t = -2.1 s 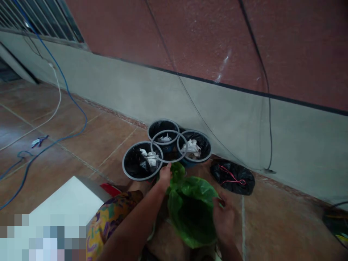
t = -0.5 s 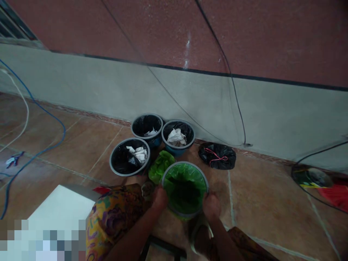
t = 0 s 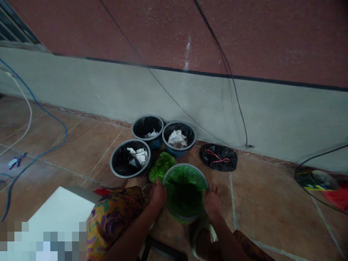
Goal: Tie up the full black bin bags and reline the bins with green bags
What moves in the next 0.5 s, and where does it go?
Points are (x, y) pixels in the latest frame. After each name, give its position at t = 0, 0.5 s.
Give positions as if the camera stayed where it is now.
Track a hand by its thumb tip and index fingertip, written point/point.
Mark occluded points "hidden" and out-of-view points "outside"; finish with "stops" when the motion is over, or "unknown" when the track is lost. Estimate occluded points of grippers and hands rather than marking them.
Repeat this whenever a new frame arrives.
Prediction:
left hand: (164, 188)/(160, 180) (176, 181)/(177, 166)
right hand: (206, 191)/(209, 186) (191, 177)/(193, 166)

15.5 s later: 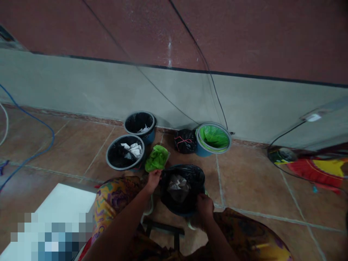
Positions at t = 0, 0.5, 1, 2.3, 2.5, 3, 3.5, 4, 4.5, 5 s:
black drawstring bag of paper waste: (182, 188) (184, 189) (184, 193) (184, 195) (184, 195) (183, 193) (182, 196) (183, 197) (184, 196) (184, 194)
left hand: (163, 170)/(163, 173) (158, 168)/(157, 170) (172, 173)/(175, 175) (173, 198)/(169, 209) (176, 194)/(177, 204) (178, 193)/(175, 204) (178, 180)/(179, 190) (187, 197)/(188, 197) (184, 185)/(185, 191) (183, 191)/(185, 191)

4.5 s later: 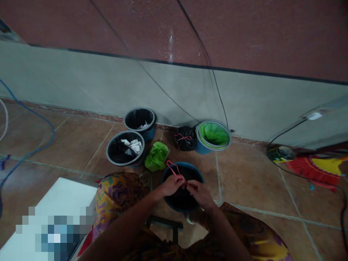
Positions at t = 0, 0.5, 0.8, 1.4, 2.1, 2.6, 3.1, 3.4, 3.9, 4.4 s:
left hand: (183, 181)/(184, 186) (182, 186)/(184, 186) (182, 184)/(185, 186) (183, 181)/(183, 184) (165, 181)/(165, 186) (180, 175)/(180, 181) (183, 189)/(188, 185) (183, 176)/(184, 181) (187, 190)/(189, 192) (186, 182)/(184, 189)
right hand: (186, 185)/(184, 185) (186, 186)/(185, 191) (185, 179)/(181, 179) (187, 180)/(185, 182) (201, 185)/(197, 183) (186, 188)/(183, 180) (189, 179)/(185, 183) (195, 180)/(192, 179) (184, 171)/(181, 174) (187, 183)/(184, 183)

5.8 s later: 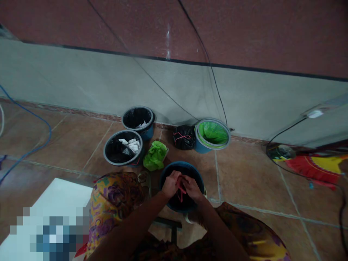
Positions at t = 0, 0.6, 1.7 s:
left hand: (180, 179)/(182, 179) (178, 181)/(178, 185) (175, 196)/(177, 188)
right hand: (182, 180)/(177, 179) (186, 177)/(184, 181) (182, 195)/(179, 187)

